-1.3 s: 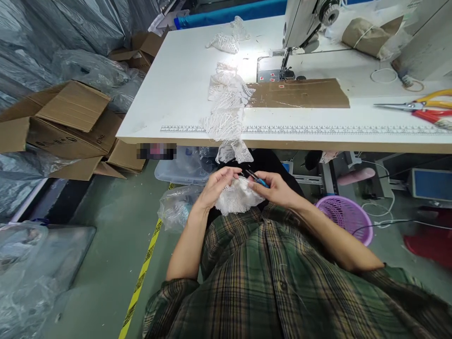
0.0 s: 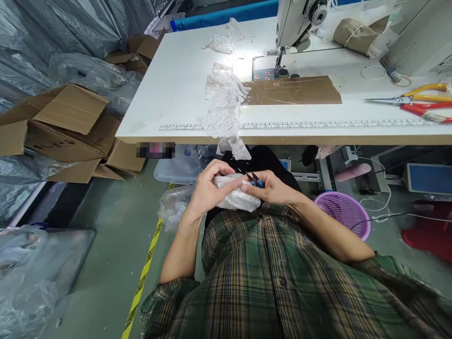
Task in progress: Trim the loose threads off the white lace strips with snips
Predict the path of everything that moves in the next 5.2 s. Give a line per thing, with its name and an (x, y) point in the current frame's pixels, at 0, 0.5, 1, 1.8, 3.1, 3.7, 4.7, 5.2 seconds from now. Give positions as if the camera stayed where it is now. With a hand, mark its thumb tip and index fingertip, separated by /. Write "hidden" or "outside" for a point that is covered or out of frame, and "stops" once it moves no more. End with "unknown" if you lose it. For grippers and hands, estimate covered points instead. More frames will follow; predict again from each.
blue thread snips: (256, 182) (257, 178) (247, 153) (259, 187) (244, 180) (244, 158) (250, 159) (273, 192)
long chain of white lace pieces: (225, 104) (225, 104) (221, 101) (229, 110) (229, 104) (228, 105) (229, 99) (231, 94)
left hand: (241, 183)/(233, 175) (232, 189)/(230, 173) (242, 166)/(240, 171) (238, 188)/(230, 184) (235, 185)/(232, 188) (231, 183)/(228, 189) (230, 158)/(227, 159) (236, 163)/(233, 169)
right hand: (240, 191)/(235, 192) (244, 178)/(243, 179) (233, 153)/(238, 156) (243, 189)/(245, 196) (234, 180)/(240, 193) (230, 157)/(235, 159) (234, 159)/(238, 163) (251, 199)/(252, 201)

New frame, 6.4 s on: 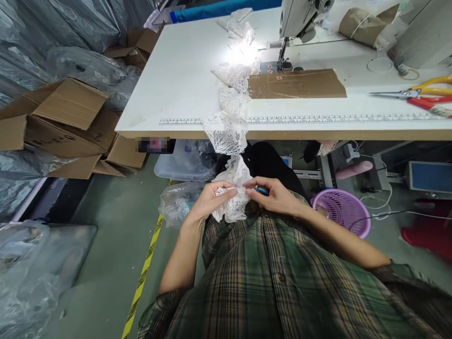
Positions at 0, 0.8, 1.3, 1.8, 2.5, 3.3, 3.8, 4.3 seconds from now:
blue thread snips: (261, 190) (243, 185) (240, 187) (273, 167) (256, 188) (254, 162) (268, 176) (245, 165)
long chain of white lace pieces: (232, 104) (234, 104) (233, 105) (233, 99) (233, 99) (232, 94) (236, 75) (236, 75)
bundle of white lace pieces: (230, 202) (231, 200) (231, 201) (240, 190) (239, 198) (236, 190) (242, 189) (235, 185)
left hand: (241, 193)/(236, 195) (237, 191)/(240, 193) (240, 192)/(239, 197) (231, 188)/(230, 178) (241, 194)/(235, 190) (245, 169)/(246, 171) (252, 173)/(246, 175) (240, 167)/(239, 169)
right hand: (246, 193)/(243, 194) (238, 181)/(242, 195) (235, 187)/(245, 196) (261, 174)/(262, 180) (242, 200)/(245, 200) (241, 160)/(241, 158) (248, 175)/(249, 182) (246, 160)/(251, 180)

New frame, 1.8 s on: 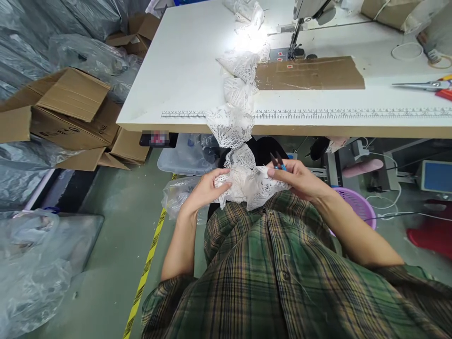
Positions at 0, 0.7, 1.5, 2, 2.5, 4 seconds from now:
blue thread snips: (280, 165) (261, 186) (259, 158) (274, 174) (250, 161) (252, 172)
long chain of white lace pieces: (239, 94) (239, 94) (238, 84) (243, 62) stops
left hand: (234, 185)/(233, 174) (245, 192)/(239, 187) (249, 166)/(249, 167) (257, 171)/(251, 172) (245, 164)/(243, 165) (245, 171)/(245, 175)
right hand: (267, 172)/(267, 177) (246, 198)/(248, 197) (245, 156)/(245, 153) (253, 172)/(254, 179) (250, 156)/(255, 177) (251, 167)/(251, 183)

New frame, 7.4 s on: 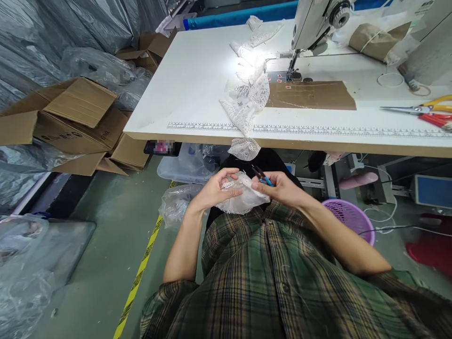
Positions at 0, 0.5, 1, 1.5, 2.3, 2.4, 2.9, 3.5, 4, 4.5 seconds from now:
blue thread snips: (263, 178) (280, 162) (267, 175) (273, 183) (276, 177) (274, 173) (275, 174) (274, 174) (276, 173) (279, 177)
bundle of white lace pieces: (240, 194) (243, 195) (250, 195) (247, 197) (246, 196) stops
left hand: (243, 192)/(241, 175) (249, 193)/(248, 179) (253, 185)/(246, 171) (254, 189)/(245, 190) (254, 181)/(245, 181) (254, 180)/(242, 180) (251, 180)/(240, 160) (246, 180)/(246, 181) (250, 181)/(247, 179) (249, 177)/(238, 179)
right hand: (250, 188)/(253, 191) (265, 165)/(264, 169) (258, 180)/(254, 189) (255, 191)/(251, 188) (257, 181)/(254, 180) (256, 180)/(254, 178) (256, 177)/(252, 176) (256, 179)/(256, 172) (256, 179)/(259, 175) (260, 180)/(262, 180)

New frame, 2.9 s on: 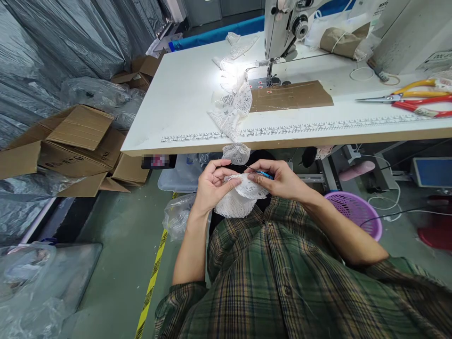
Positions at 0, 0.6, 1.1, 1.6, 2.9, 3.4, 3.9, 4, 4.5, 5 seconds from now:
blue thread snips: (265, 174) (264, 175) (266, 174) (269, 177) (261, 181) (254, 178) (259, 178) stops
left hand: (243, 183)/(231, 166) (239, 183)/(238, 184) (243, 184)/(239, 182) (241, 181)/(232, 184) (248, 193)/(241, 171) (250, 190)/(244, 174) (251, 184)/(246, 172) stops
right hand: (247, 180)/(244, 179) (248, 181)/(247, 175) (247, 181)/(251, 177) (251, 182)/(255, 181) (245, 191)/(250, 187) (249, 183)/(248, 188) (249, 181)/(250, 184) stops

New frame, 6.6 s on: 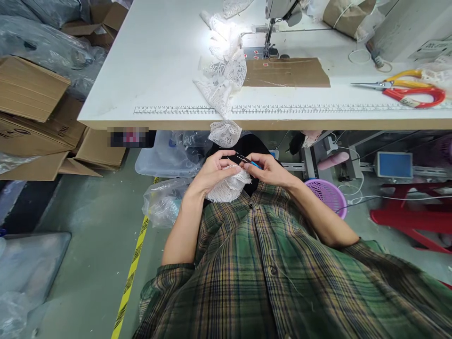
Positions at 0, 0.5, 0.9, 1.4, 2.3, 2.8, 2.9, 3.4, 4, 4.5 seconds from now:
blue thread snips: (251, 163) (251, 165) (252, 164) (255, 172) (335, 78) stops
left hand: (243, 171)/(237, 154) (245, 175)/(240, 157) (246, 175)/(241, 158) (244, 174)/(241, 158) (239, 166)/(235, 153) (229, 161)/(226, 152) (229, 170)/(228, 167) (231, 192)/(234, 195) (228, 188)/(216, 189) (223, 143)/(205, 137)
right hand: (243, 166)/(242, 170) (241, 170)/(245, 174) (241, 167)/(247, 173) (254, 161)/(252, 177) (316, 90)/(311, 83) (258, 151)/(254, 153) (264, 145)/(261, 146) (241, 158)/(239, 159) (232, 188)/(227, 186) (310, 99)/(307, 86)

